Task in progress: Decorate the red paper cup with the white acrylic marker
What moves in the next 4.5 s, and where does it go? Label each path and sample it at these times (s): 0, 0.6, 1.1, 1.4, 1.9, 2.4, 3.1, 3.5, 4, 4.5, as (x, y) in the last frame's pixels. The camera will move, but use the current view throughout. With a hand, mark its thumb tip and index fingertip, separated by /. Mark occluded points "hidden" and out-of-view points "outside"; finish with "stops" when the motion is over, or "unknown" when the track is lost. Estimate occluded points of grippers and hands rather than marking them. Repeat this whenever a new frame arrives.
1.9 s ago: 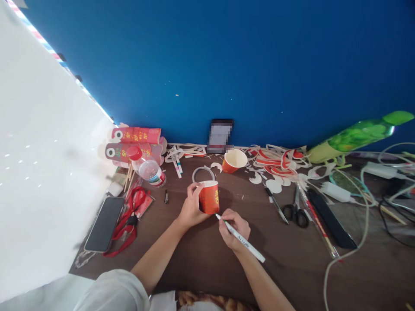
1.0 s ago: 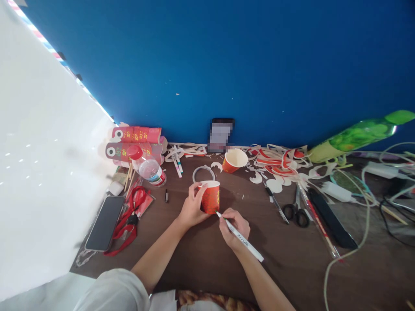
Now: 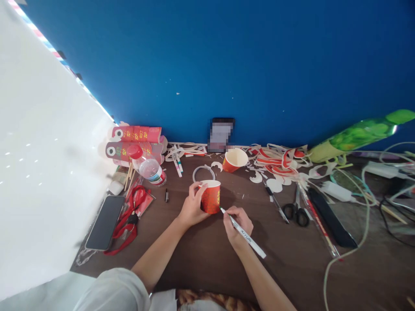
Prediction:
right hand: (225, 212)/(226, 213) (224, 211)/(225, 213) (221, 216)/(222, 216) (220, 215)/(221, 216) (222, 214)/(224, 215) (223, 213)/(223, 213) (229, 210)/(230, 208) (228, 206)/(232, 204) (226, 213)/(225, 214) (225, 212)/(224, 212)

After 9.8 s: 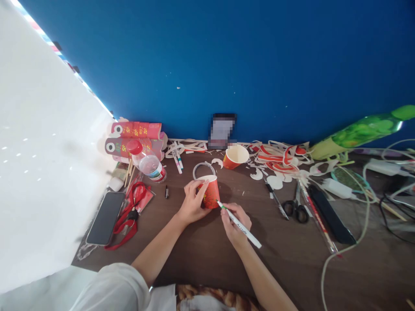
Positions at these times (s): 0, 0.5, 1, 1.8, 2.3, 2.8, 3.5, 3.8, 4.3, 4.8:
right hand: (223, 208)/(223, 207) (222, 208)/(221, 206) (223, 208)/(223, 205) (228, 207)/(229, 204) (225, 207)/(225, 204) (231, 206)/(232, 202) (223, 208)/(220, 206) (224, 208)/(221, 205) (228, 206)/(225, 204) (227, 206)/(224, 204)

